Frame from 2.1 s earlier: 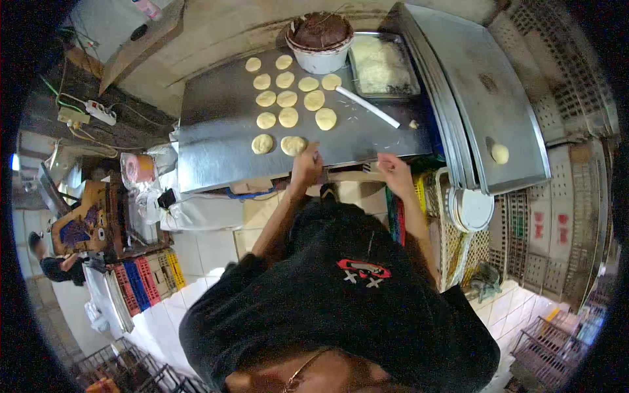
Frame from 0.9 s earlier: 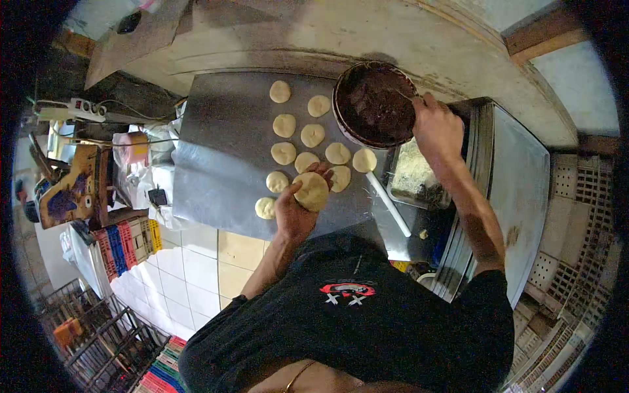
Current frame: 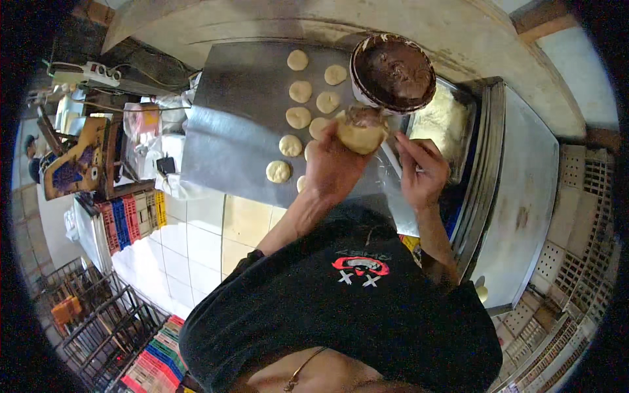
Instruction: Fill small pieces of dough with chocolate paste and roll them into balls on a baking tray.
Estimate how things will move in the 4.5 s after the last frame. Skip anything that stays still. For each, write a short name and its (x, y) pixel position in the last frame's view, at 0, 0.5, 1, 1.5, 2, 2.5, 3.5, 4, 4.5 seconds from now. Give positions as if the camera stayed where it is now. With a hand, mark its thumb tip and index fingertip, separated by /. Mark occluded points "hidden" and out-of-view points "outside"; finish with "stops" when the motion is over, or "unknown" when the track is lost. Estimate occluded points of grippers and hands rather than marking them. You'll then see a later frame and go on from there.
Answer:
metal spoon: (385, 128) (410, 128) (390, 91) (389, 113) (380, 158) (398, 82) (356, 159) (400, 101) (398, 104)
dough piece: (360, 132) (333, 130) (365, 174) stops
dough piece: (302, 184) (303, 184) (304, 184) (314, 166) (330, 148) (333, 188) stops
dough piece: (279, 172) (279, 172) (279, 172) (279, 172) (279, 172) (279, 172) (338, 160) (296, 183) (299, 185)
left hand: (336, 120)/(359, 109) (309, 125)/(333, 108) (324, 193)/(326, 181) (312, 164)/(319, 153) (301, 137)/(332, 113) (302, 184)/(294, 178) (316, 148)/(348, 128) (285, 166)/(296, 171) (294, 140)/(285, 136)
right hand: (403, 148)/(401, 135) (436, 148)/(430, 136) (405, 106)/(399, 96) (404, 133)/(404, 125) (408, 177)/(405, 167) (414, 103)/(406, 86) (384, 173)/(380, 163) (420, 121)/(413, 111) (418, 113)/(415, 111)

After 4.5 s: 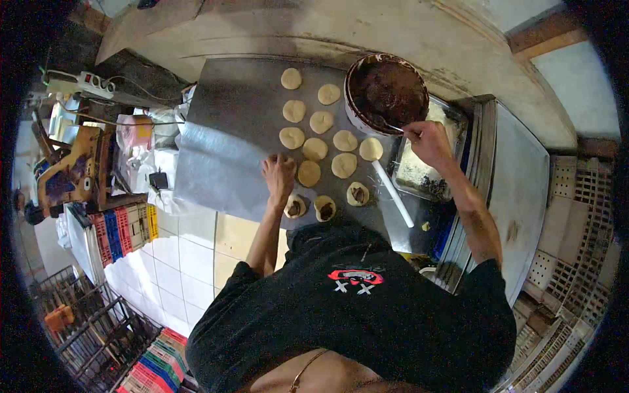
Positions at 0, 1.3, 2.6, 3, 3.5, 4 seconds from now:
metal spoon: (391, 126) (402, 108) (379, 178) (402, 115) (397, 127) (372, 166)
dough piece: (282, 165) (284, 181) stops
left hand: (288, 160)/(278, 155) (277, 173)/(266, 168) (289, 170)/(311, 149) (322, 174)/(319, 172) (344, 165)/(337, 149) (332, 159)/(353, 148)
right hand: (411, 135)/(407, 132) (418, 122)/(414, 112) (408, 185)/(406, 183) (427, 131)/(420, 123) (416, 136)/(412, 131) (392, 182)/(391, 174)

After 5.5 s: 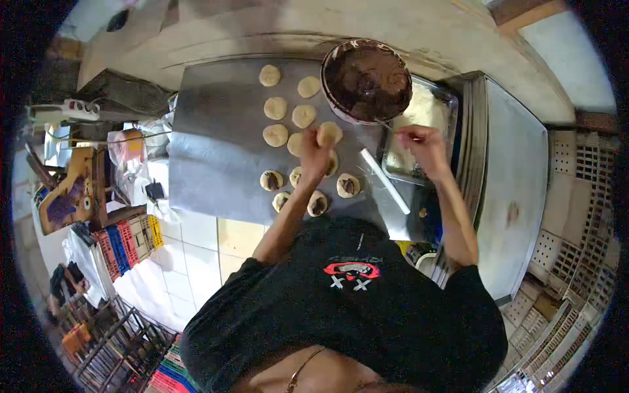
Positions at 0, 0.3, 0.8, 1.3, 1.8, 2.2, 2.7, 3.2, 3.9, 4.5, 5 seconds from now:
metal spoon: (381, 122) (361, 156) (384, 153) (405, 143) (419, 159) (399, 110) (370, 113) (357, 136) (370, 83) (364, 115) (347, 146)
dough piece: (329, 134) (345, 153) (327, 136) (319, 136) (354, 154) (351, 147) stops
dough piece: (331, 132) (331, 132) (331, 132) (331, 132) (331, 132) (330, 131) (295, 145) (338, 135) (331, 130) stops
left hand: (337, 136)/(334, 127) (315, 148)/(345, 131) (302, 132)/(322, 115) (310, 130)/(320, 123) (361, 151)/(365, 148) (341, 132)/(335, 121) (304, 146)/(303, 136) (311, 128)/(339, 110) (323, 128)/(321, 116) (289, 141)/(290, 135) (275, 141)/(301, 116)
right hand: (398, 140)/(396, 134) (389, 170)/(387, 164) (416, 171)/(411, 165) (415, 168)/(416, 163) (422, 185)/(421, 181) (412, 135)/(413, 127) (381, 125)/(375, 118) (386, 153)/(382, 141) (393, 105)/(383, 90) (383, 132)/(381, 126) (386, 159)/(374, 152)

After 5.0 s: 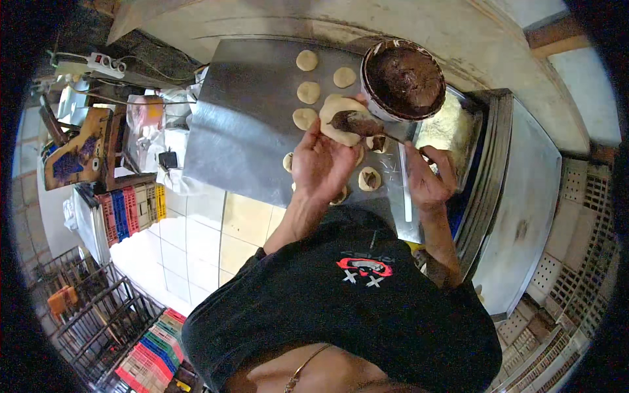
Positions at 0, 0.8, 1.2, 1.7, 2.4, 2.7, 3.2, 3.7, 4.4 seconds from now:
metal spoon: (384, 135) (403, 112) (391, 117) (385, 138) (412, 108) (409, 115) (383, 129) (418, 95) (402, 114)
dough piece: (344, 120) (340, 138) stops
dough piece: (305, 119) (307, 121) (328, 121) (325, 121) (310, 132) stops
dough piece: (309, 92) (309, 92) (309, 92) (309, 92) (310, 93) (313, 97) (346, 118) (307, 105) (304, 107)
left hand: (316, 117)/(346, 98) (306, 126)/(300, 119) (317, 117)/(334, 108) (298, 121)/(321, 97) (308, 94)/(298, 83) (317, 105)/(312, 96) (325, 115)/(352, 97) (313, 101)/(307, 90) (332, 108)/(336, 101)
right hand: (419, 153)/(411, 144) (422, 122)/(417, 118) (408, 141)/(407, 132) (417, 155)/(410, 146) (429, 126)/(422, 118) (424, 130)/(422, 125) (419, 145)/(412, 138) (440, 116)/(433, 106) (418, 138)/(417, 132)

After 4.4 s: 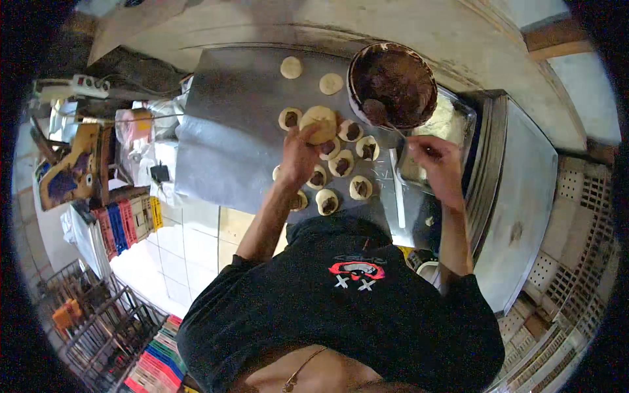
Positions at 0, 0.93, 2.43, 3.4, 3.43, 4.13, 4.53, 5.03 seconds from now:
metal spoon: (391, 126) (411, 102) (402, 134) (411, 124) (409, 123) (387, 160) (423, 124) hidden
dough piece: (331, 84) (331, 84) (313, 106) (331, 89) stops
dough piece: (291, 68) (291, 68) (291, 68) (289, 82) (286, 87) (361, 147) (262, 130) (339, 191)
left hand: (317, 122)/(321, 113) (331, 113)/(329, 101) (285, 108)/(311, 90) (294, 87)/(288, 81) (292, 90)/(288, 86) (331, 138)/(364, 119) (236, 139)/(262, 113) (291, 183)/(328, 162)
right hand: (409, 150)/(407, 144) (431, 124)/(428, 113) (427, 160)/(424, 147) (429, 128)/(428, 125) (427, 130)/(426, 126) (418, 182)/(412, 173) (444, 147)/(436, 134) (477, 118)/(480, 114)

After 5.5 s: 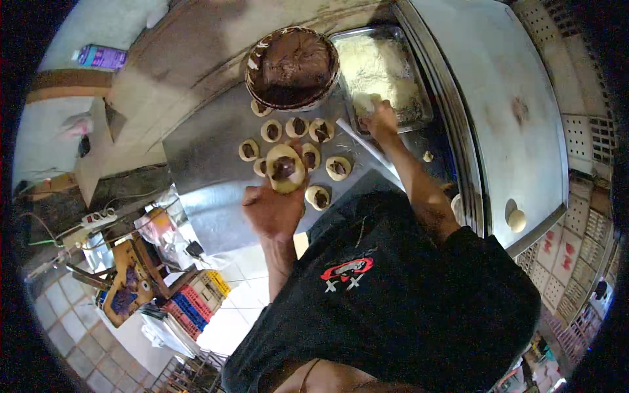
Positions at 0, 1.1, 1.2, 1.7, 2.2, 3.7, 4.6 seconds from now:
dough piece: (285, 168) (364, 86) (364, 87) (368, 98) (383, 90) (387, 104) (368, 122)
left hand: (255, 185)/(277, 148) (365, 93)/(366, 94) (367, 93)/(367, 92) (363, 96)/(359, 88) (379, 107)/(378, 94) (386, 106)/(384, 95) (353, 104)/(364, 100)
right hand: (362, 118)/(374, 104) (376, 94)/(375, 84) (375, 95)/(372, 85) (384, 95)/(381, 91) (387, 98)/(392, 87) (398, 110)/(396, 102) (377, 118)/(379, 115)

